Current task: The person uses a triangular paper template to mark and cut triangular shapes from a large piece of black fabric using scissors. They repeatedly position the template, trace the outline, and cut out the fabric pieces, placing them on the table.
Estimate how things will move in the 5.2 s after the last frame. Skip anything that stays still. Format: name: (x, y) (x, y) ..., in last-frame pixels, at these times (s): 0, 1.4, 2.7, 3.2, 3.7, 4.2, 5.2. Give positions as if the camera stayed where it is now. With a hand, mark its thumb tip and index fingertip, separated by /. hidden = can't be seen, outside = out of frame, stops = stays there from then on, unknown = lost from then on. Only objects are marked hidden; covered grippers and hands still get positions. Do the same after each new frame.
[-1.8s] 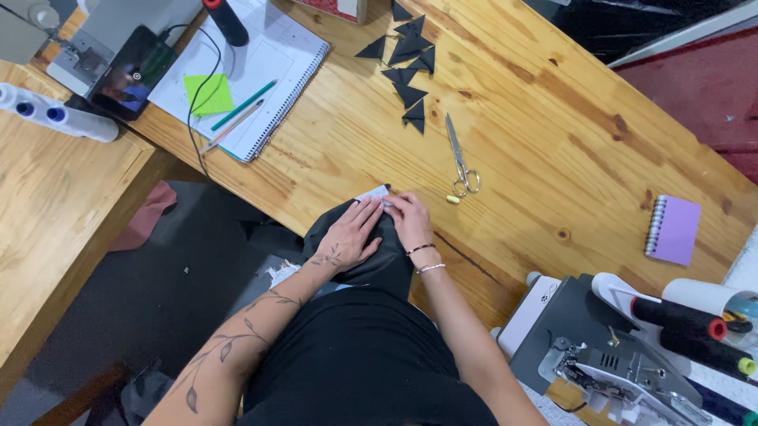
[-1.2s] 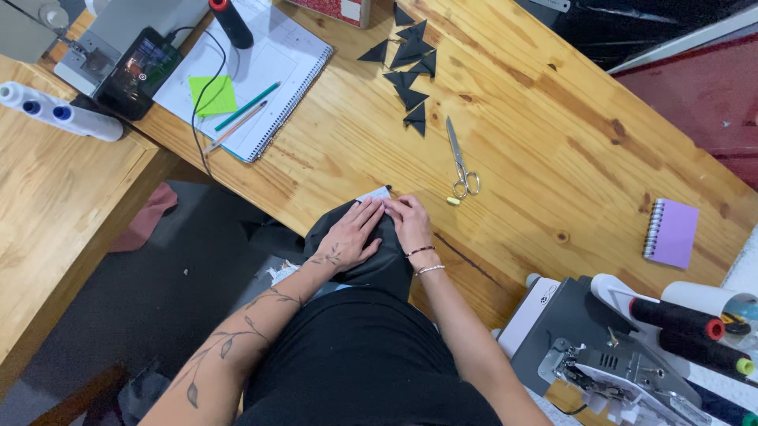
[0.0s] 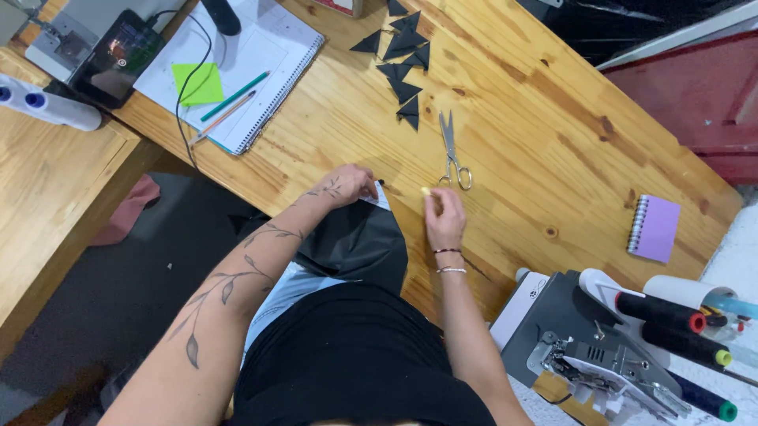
triangular paper template: (378, 198) (374, 194) (378, 193) (378, 194) (378, 196) (378, 199) (363, 140)
small yellow chalk: (425, 192) (363, 206) (366, 202) (368, 204) (377, 207) (394, 213) (423, 212)
left hand: (371, 193)/(375, 198) (370, 196)/(378, 198) (369, 195)/(377, 197) (369, 193)/(376, 197) (369, 194)/(377, 196) (369, 193)/(377, 196) (366, 222)/(364, 215)
right hand: (426, 195)/(429, 191) (365, 210)/(364, 206) (369, 207)/(366, 202) (369, 210)/(368, 207) (380, 213)/(377, 210) (397, 219)/(394, 215) (466, 189)/(467, 182)

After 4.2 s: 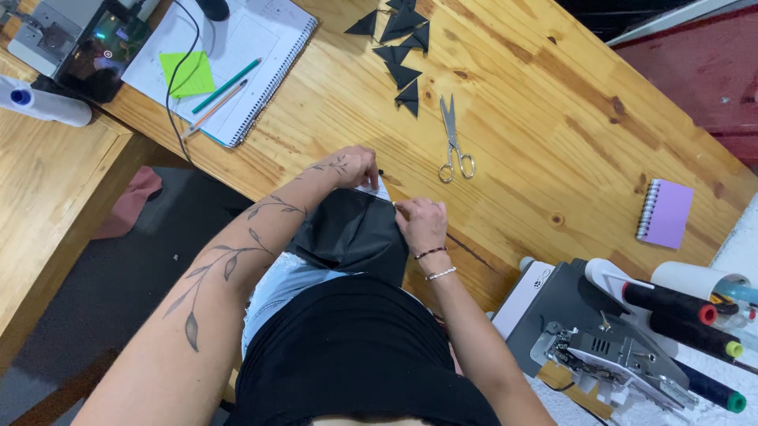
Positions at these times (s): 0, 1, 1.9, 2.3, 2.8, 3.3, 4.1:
triangular paper template: (378, 191) (357, 129) stops
metal scissors: (452, 143) (459, 156) (417, 215) (417, 214) (412, 211) (402, 210) (402, 203)
small yellow chalk: (394, 205) (424, 202) stops
left hand: (369, 184)/(377, 186) (365, 215)/(363, 208) (371, 220)/(361, 215) stops
right hand: (398, 210)/(395, 206) (468, 178)/(470, 170) (422, 239)/(430, 226) (425, 239)/(436, 225) (421, 239)/(437, 221) (410, 239)/(429, 220) (406, 226)/(423, 217)

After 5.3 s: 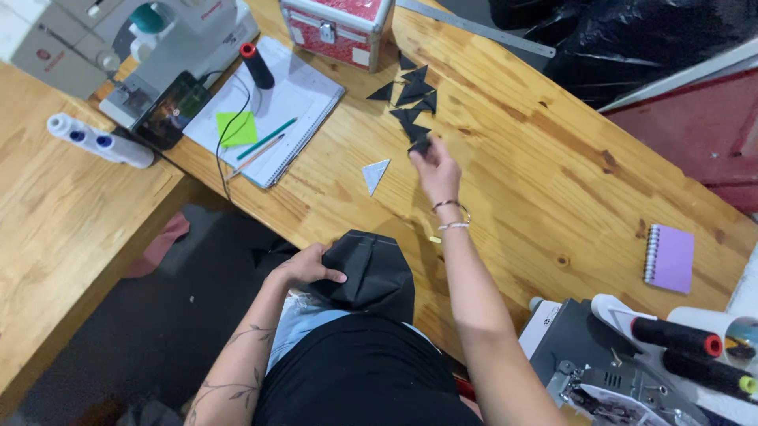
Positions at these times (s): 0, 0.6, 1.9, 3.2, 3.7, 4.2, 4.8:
large black fabric: (367, 275) (287, 283) (56, 424) outside outside outside (325, 312)
small black fabric triangle: (419, 146) (446, 115) stops
left hand: (350, 282)/(343, 269) (296, 259)/(291, 246) (168, 406)/(169, 386) (74, 403)/(83, 395) (103, 394)/(111, 386) (227, 350)/(230, 349) (338, 249)/(338, 249)
right hand: (412, 155)/(427, 137) (327, 296)/(330, 255) (195, 360)/(195, 355) (218, 367)/(210, 354) (252, 363)/(253, 364) (327, 395)/(320, 395) (411, 282)/(411, 286)

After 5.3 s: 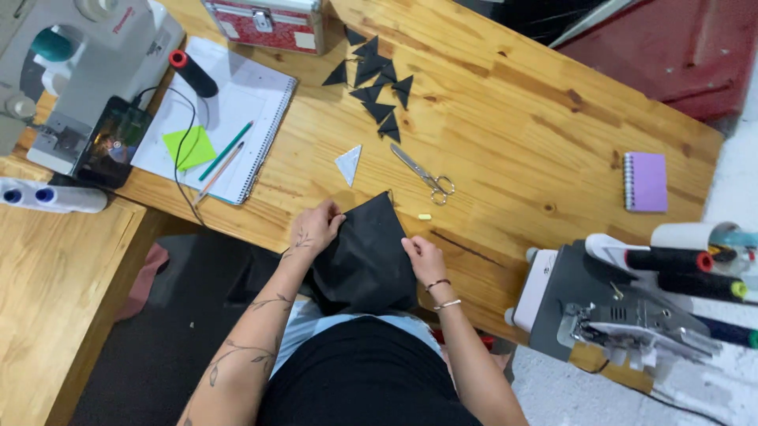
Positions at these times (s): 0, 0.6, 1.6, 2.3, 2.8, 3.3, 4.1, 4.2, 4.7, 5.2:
large black fabric: (365, 258) (363, 243) (359, 255) (363, 250) stops
triangular paper template: (348, 163) (348, 163) (347, 165) (369, 172) (367, 198) stops
left hand: (342, 218)/(336, 215) (330, 211)/(328, 207) (393, 250)/(391, 213) (371, 240)/(374, 222) (373, 238)/(374, 220) (373, 239)/(374, 207) stops
right hand: (402, 239)/(406, 249) (392, 229)/(401, 233) (355, 176)/(345, 156) (379, 174)/(379, 169) (375, 201)/(377, 195) (374, 203)/(373, 198) (373, 203)/(371, 191) (373, 202)/(371, 191) (396, 199)/(391, 190) (384, 216)/(376, 207)

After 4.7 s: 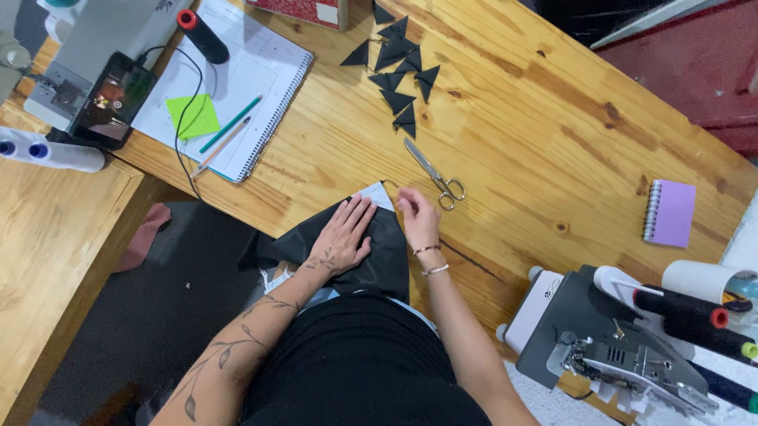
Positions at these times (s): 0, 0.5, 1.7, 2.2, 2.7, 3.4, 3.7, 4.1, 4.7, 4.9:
small yellow chalk: (429, 220) (429, 220) (426, 217) (385, 206) (371, 206) (359, 200) (349, 200) (386, 194) (373, 205) (375, 205)
left hand: (371, 240)/(378, 205) (373, 236)/(378, 205) (367, 193)/(381, 195) stops
right hand: (401, 200)/(398, 189) (386, 214)/(380, 203) (425, 221)/(428, 202) (381, 212)/(385, 201) (370, 210)/(371, 200) (361, 205)/(356, 199) (349, 201)/(347, 198) (387, 197)/(387, 188) (371, 209)/(370, 201) (374, 208)/(373, 201)

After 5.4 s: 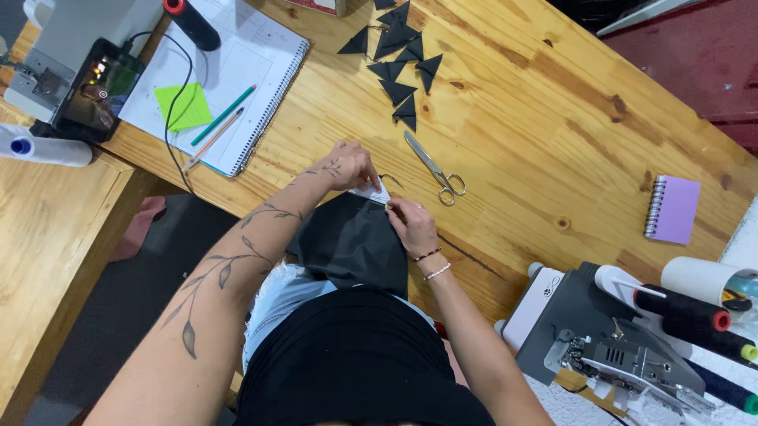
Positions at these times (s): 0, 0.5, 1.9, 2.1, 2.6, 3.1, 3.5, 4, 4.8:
triangular paper template: (375, 193) (379, 192) (344, 144) stops
metal scissors: (438, 173) (438, 173) (424, 222) (417, 219) (415, 216) (415, 215) (417, 216) (400, 210) (418, 177)
small yellow chalk: (387, 207) (416, 208) stops
left hand: (366, 190)/(378, 187) (367, 184)/(378, 183) (372, 218)/(368, 218) (368, 218)/(365, 219) (366, 216)/(366, 216) (366, 215)/(365, 215) (361, 217)/(363, 216) (358, 214)/(359, 216) (364, 217)/(363, 216)
right hand: (388, 210)/(387, 203) (414, 213)/(415, 205) (431, 250)/(442, 237) (425, 248)/(437, 235) (425, 244)/(437, 230) (424, 243)/(439, 229) (427, 242)/(444, 229) (408, 238)/(429, 223) (428, 203)/(435, 204)

